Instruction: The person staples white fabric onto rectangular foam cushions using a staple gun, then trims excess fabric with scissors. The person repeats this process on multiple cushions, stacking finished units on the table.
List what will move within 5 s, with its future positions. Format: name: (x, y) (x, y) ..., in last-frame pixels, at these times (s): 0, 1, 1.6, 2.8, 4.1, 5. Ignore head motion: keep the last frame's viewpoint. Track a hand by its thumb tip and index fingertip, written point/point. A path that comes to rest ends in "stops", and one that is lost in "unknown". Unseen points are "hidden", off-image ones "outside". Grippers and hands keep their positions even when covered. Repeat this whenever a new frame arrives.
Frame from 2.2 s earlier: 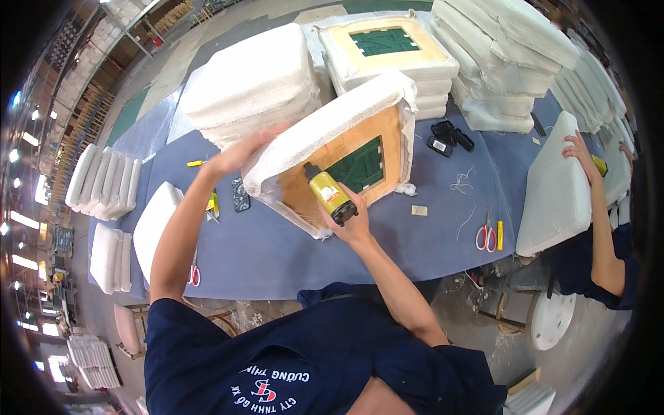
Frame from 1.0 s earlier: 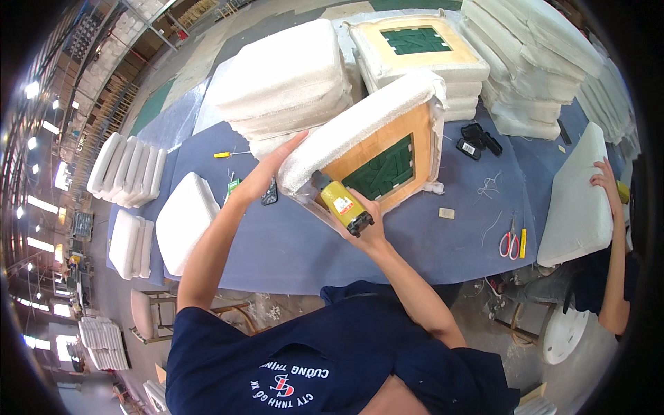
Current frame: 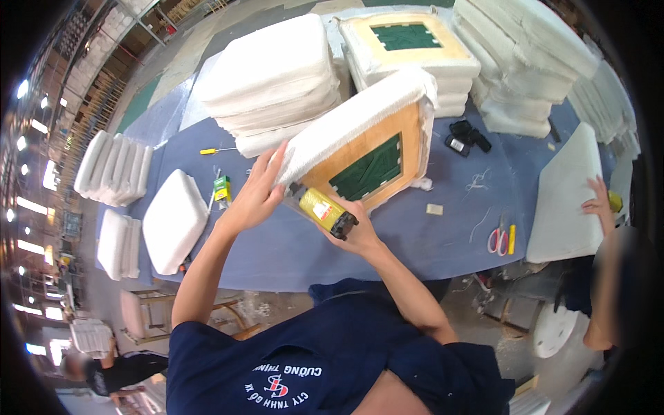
white cushion with stapled fabric and wooden base: (358, 145) (394, 154) (435, 160) (400, 33) stops
white fabric-wrapped cushion with wooden base: (265, 60) (265, 60) (265, 60) (265, 60) hidden (343, 236)
yellow and black staple gun: (322, 210) (449, 236) stops
left hand: (277, 189)/(279, 142) (283, 206)/(317, 170) (380, 218)/(404, 218) (343, 89)/(344, 64) unknown
right hand: (318, 222)/(322, 204) (347, 286)/(392, 192) (407, 263)/(450, 233) (488, 154)/(496, 147) (466, 244)/(483, 238) (494, 244)/(498, 240)

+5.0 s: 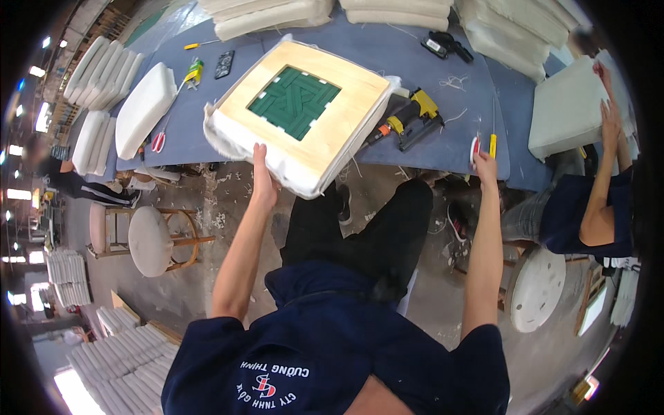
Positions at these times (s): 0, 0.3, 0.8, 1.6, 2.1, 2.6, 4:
white fabric-wrapped cushion with wooden base: (298, 112) (296, 116) (292, 120) (295, 123) (294, 123) (295, 126) (291, 116)
red and white scissors: (475, 148) (404, 228) (336, 256) (346, 206) (317, 219) (314, 214) (320, 231)
left hand: (265, 149)/(269, 147) (302, 202)/(303, 182) (312, 202)/(310, 191) (312, 215)/(312, 206) (313, 217)/(316, 212) (315, 221)/(319, 213) (329, 196)/(326, 189)
right hand: (471, 154)/(476, 154) (412, 216)/(400, 225) (348, 254)/(348, 270) (374, 208)/(352, 228) (337, 221)/(334, 250) (334, 212)/(326, 241) (342, 208)/(334, 232)

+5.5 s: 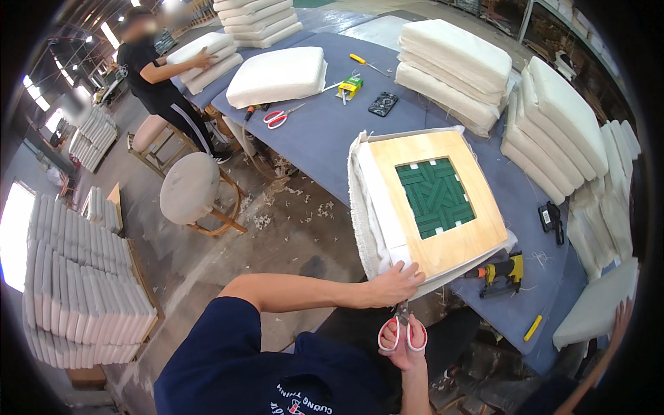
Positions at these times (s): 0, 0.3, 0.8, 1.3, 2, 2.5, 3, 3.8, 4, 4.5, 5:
white fabric-wrapped cushion with wooden base: (428, 207) (428, 208) (430, 208) (431, 206) (430, 206) (429, 205) (429, 205) (433, 205) (433, 205) (423, 214) (413, 230)
red and white scissors: (402, 328) (402, 327) (398, 333) (401, 330) (399, 335) (403, 339) (400, 336) (423, 343) (438, 335) (419, 319) (497, 294)
left hand: (403, 296)/(405, 288) (401, 295)/(404, 287) (400, 296)/(407, 289) (400, 295)/(409, 287) (401, 297)/(407, 292) (407, 293)/(407, 286) (405, 293)/(408, 289) (333, 250)/(337, 230) (348, 187)/(343, 158) (354, 180)/(342, 165) (320, 284)/(316, 274)
right hand: (413, 313)/(395, 330) (409, 316)/(397, 334) (407, 319)/(389, 337) (410, 321)/(395, 337) (406, 326)/(389, 340) (410, 329)/(395, 345) (408, 327)/(392, 340) (429, 334)/(414, 342) (441, 327)/(428, 328) (430, 304)/(414, 299) (496, 285)/(485, 280)

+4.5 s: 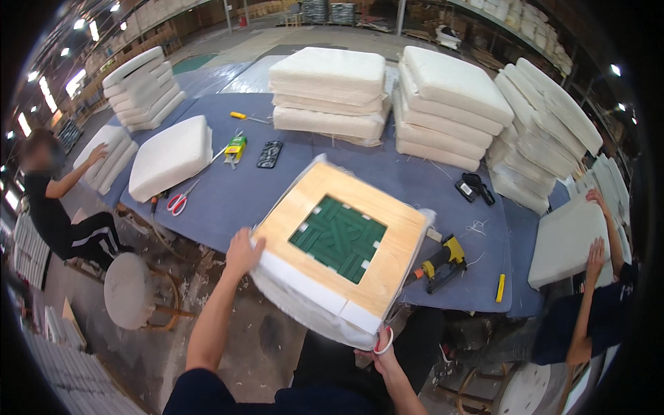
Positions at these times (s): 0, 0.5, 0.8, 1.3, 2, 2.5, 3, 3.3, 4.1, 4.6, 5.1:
white fabric-wrapped cushion with wooden base: (337, 249) (335, 270) (363, 255) (333, 248) (319, 263) (315, 263) (318, 276) (318, 276) (318, 276) (318, 276) (309, 267)
red and white scissors: (381, 338) (441, 288) (439, 254) (416, 369) (396, 368) (403, 366) (436, 407) (432, 409) (432, 406) (434, 375) (406, 355)
left hand: (264, 241)/(249, 230) (274, 346)/(267, 338) (350, 362)/(348, 360) (367, 307)/(373, 285) (363, 320)/(364, 310) (362, 329)/(360, 315) outside/(282, 413) outside outside (263, 371)/(266, 368) (366, 327)/(368, 322)
right hand: (384, 322)/(367, 323) (436, 282)/(424, 281) (427, 257)/(420, 249) (410, 365)/(405, 369) (385, 374)/(387, 377) (392, 375)/(395, 377) (424, 408)/(424, 412) (420, 412)/outside (420, 410)/(422, 414) (420, 379)/(420, 382) (396, 358)/(400, 369)

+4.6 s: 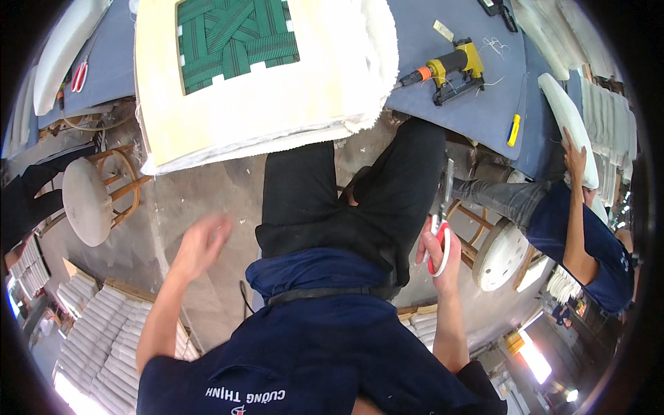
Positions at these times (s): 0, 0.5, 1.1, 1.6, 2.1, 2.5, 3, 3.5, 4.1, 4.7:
white fabric-wrapped cushion with wooden base: (257, 64) (243, 63) (237, 62) (240, 69) (240, 72) (240, 67) (244, 65) (235, 55) (236, 41) hidden
red and white scissors: (441, 228) (414, 204) (380, 185) (375, 191) (371, 184) (370, 188) (369, 178) (376, 193) (493, 81) hidden
left hand: (224, 233)/(228, 224) (349, 146)/(352, 139) (353, 161)/(352, 156) (352, 163)/(352, 157) (354, 162)/(354, 156) (348, 153)/(348, 147) (347, 139)/(345, 136) (323, 150)/(322, 146) (188, 136)/(189, 129) unknown
right hand: (424, 232)/(423, 234) (402, 209)/(405, 222) (382, 165)/(373, 206) (382, 171)/(369, 213) (376, 160)/(365, 200) (372, 170)/(365, 202) (370, 156)/(364, 196) (365, 196)/(370, 212) (500, 93)/(503, 85) unknown

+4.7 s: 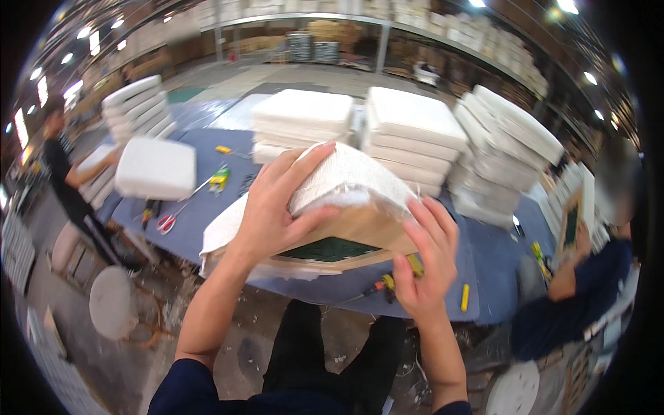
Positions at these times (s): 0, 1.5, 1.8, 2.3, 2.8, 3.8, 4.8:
white fabric-wrapped cushion with wooden base: (332, 218) (374, 217) (368, 229) (321, 225) (320, 230) (303, 212) (321, 209)
left hand: (332, 215)/(327, 151) (364, 240)/(396, 209) (307, 267)/(299, 228) (295, 282)/(269, 262) (292, 282)/(268, 266) (279, 222)/(282, 199) (314, 244)/(274, 207)
right hand: (394, 247)/(400, 222) (424, 216)/(403, 218) (395, 233)/(383, 232) (297, 243)/(300, 241) (305, 252)/(308, 246) (303, 240)/(302, 234) (330, 241)/(326, 241)

